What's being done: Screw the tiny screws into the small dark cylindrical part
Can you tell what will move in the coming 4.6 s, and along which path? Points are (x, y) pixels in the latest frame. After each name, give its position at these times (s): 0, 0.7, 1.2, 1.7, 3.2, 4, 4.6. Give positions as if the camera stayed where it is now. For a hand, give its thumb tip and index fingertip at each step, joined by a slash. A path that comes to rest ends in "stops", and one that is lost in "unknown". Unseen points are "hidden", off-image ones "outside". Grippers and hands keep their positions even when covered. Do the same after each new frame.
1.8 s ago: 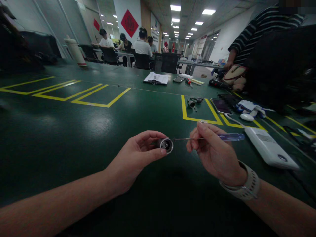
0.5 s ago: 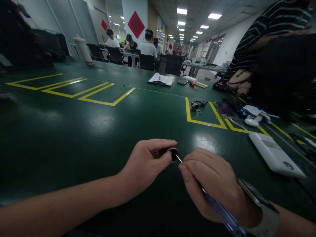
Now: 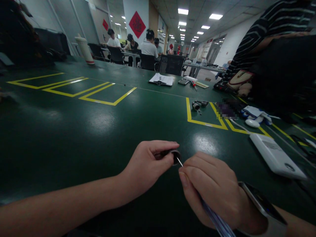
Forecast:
screwdriver with clear purple handle: (206, 205) (198, 208) (190, 197) (209, 151) (215, 160) (213, 151) (214, 151)
left hand: (176, 156)/(184, 147) (173, 154)/(181, 148) (172, 153)/(175, 146) (176, 158)/(182, 149) stops
right hand: (183, 178)/(184, 192) (176, 180)/(177, 189) (175, 176)/(171, 182) (186, 153)/(181, 158) (184, 159)/(181, 166) (187, 154)/(183, 162) (188, 155)/(184, 161)

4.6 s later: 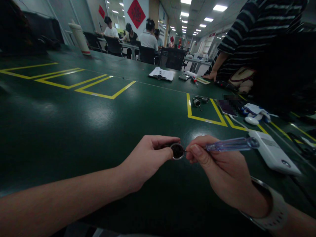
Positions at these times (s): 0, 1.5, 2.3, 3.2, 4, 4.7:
small dark cylindrical part: (177, 151) (174, 144) (171, 143) (170, 145) stops
screwdriver with clear purple handle: (221, 145) (205, 135) (212, 174) (216, 172) (206, 191) (215, 178)
left hand: (178, 154)/(185, 141) (179, 146)/(178, 133) (177, 145)/(178, 134) (177, 146)/(178, 136) stops
right hand: (193, 149)/(188, 156) (191, 133)/(188, 141) (186, 165)/(180, 164) (187, 164)/(180, 164) (182, 170)/(177, 172) (188, 164)/(177, 165)

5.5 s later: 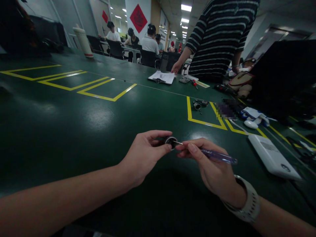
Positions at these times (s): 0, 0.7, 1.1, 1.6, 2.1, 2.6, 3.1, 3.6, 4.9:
small dark cylindrical part: (170, 143) (172, 144) (172, 143) (169, 140) (168, 143) (167, 153) (167, 156) (165, 154) (169, 153)
screwdriver with clear purple handle: (208, 153) (198, 176) (208, 159) (210, 160) (213, 159) (216, 170) (207, 157) (208, 158) (203, 155)
left hand: (176, 146)/(173, 133) (176, 155)/(175, 137) (178, 154)/(176, 138) (173, 148)/(173, 134) (175, 156)/(177, 140) (177, 154)/(173, 158) (173, 155)/(174, 162) (171, 153)/(172, 159) (172, 155)/(173, 151)
right hand: (189, 149)/(182, 147) (184, 163)/(176, 161) (187, 152)/(182, 154) (187, 154)/(182, 159) (193, 150)/(184, 156) (192, 162)/(185, 166) (191, 157)/(188, 159) (193, 158)/(189, 160) (191, 156)/(189, 157)

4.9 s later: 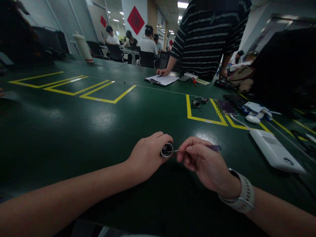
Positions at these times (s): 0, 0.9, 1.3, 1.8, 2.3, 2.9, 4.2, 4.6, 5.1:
small dark cylindrical part: (167, 150) (169, 140) (168, 142) (168, 142) (166, 139) (168, 141) (168, 144) (168, 142) (168, 141)
screwdriver with clear purple handle: (197, 149) (198, 172) (190, 185) (194, 184) (206, 148) (196, 177) (203, 149) (203, 154) (199, 137)
left hand: (170, 152)/(171, 148) (173, 142)/(174, 133) (173, 144)/(174, 135) (173, 143)/(175, 133) (170, 139)/(172, 130) (172, 142)/(175, 133) (171, 145)/(176, 135) (172, 144)/(171, 135) (172, 142)/(170, 133)
right hand: (187, 151)/(184, 152) (183, 163)/(175, 163) (178, 171)/(174, 174) (181, 170)/(174, 173) (189, 144)/(183, 148) (182, 167)/(173, 169) (181, 148)/(176, 154) (181, 151)/(178, 157) (186, 135)/(182, 142)

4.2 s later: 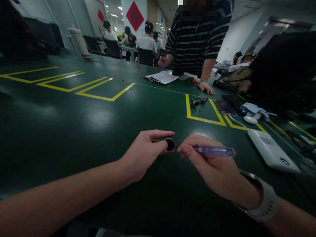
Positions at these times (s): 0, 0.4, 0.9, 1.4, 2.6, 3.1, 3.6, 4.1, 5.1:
small dark cylindrical part: (169, 144) (170, 143) (169, 141) (169, 139) (169, 139) (169, 136) (171, 134) (169, 126) (164, 124)
screwdriver with clear purple handle: (206, 151) (207, 156) (202, 138) (206, 136) (204, 146) (207, 142) (200, 134) (198, 134) (192, 150)
left hand: (172, 146)/(178, 135) (174, 144)/(173, 135) (173, 142)/(172, 133) (172, 142)/(172, 131) (173, 141)/(171, 130) (173, 140)/(171, 128) (174, 139)/(174, 127) (172, 132)/(172, 121) (166, 126)/(165, 118)
right hand: (183, 149)/(179, 155) (184, 152)/(181, 158) (189, 135)/(184, 142) (193, 132)/(188, 138) (187, 145)/(179, 148) (190, 139)/(183, 143) (188, 133)/(183, 135) (186, 131)/(183, 135) (180, 147)/(179, 154)

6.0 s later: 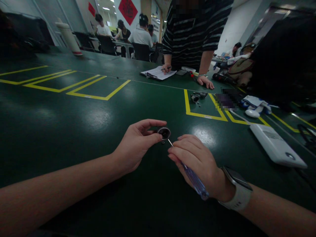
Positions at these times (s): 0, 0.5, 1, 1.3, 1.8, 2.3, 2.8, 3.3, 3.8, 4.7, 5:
small dark cylindrical part: (163, 134) (162, 134) (161, 133) (153, 114) (154, 115) (159, 123) (167, 131) (168, 136) (165, 135) stops
screwdriver with clear purple handle: (188, 170) (186, 180) (196, 166) (190, 136) (186, 139) (192, 151) (195, 161) (190, 165) (189, 171) (196, 162) (200, 152)
left hand: (168, 136)/(167, 124) (168, 134)/(165, 126) (167, 132)/(164, 124) (155, 119)/(155, 111) (153, 118)/(156, 111) (160, 126)/(159, 115) (169, 134)/(168, 125) (171, 137)/(173, 128) (169, 133)/(171, 127) (170, 136)/(171, 126) (170, 136)/(171, 125)
right hand: (173, 158)/(169, 161) (169, 163)/(168, 166) (175, 155)/(170, 157) (178, 133)/(175, 139) (172, 138)/(170, 145) (178, 147)/(175, 151) (177, 152)/(172, 150) (173, 154)/(167, 154) (173, 158)/(167, 158) (178, 153)/(172, 154) (180, 146)/(175, 151)

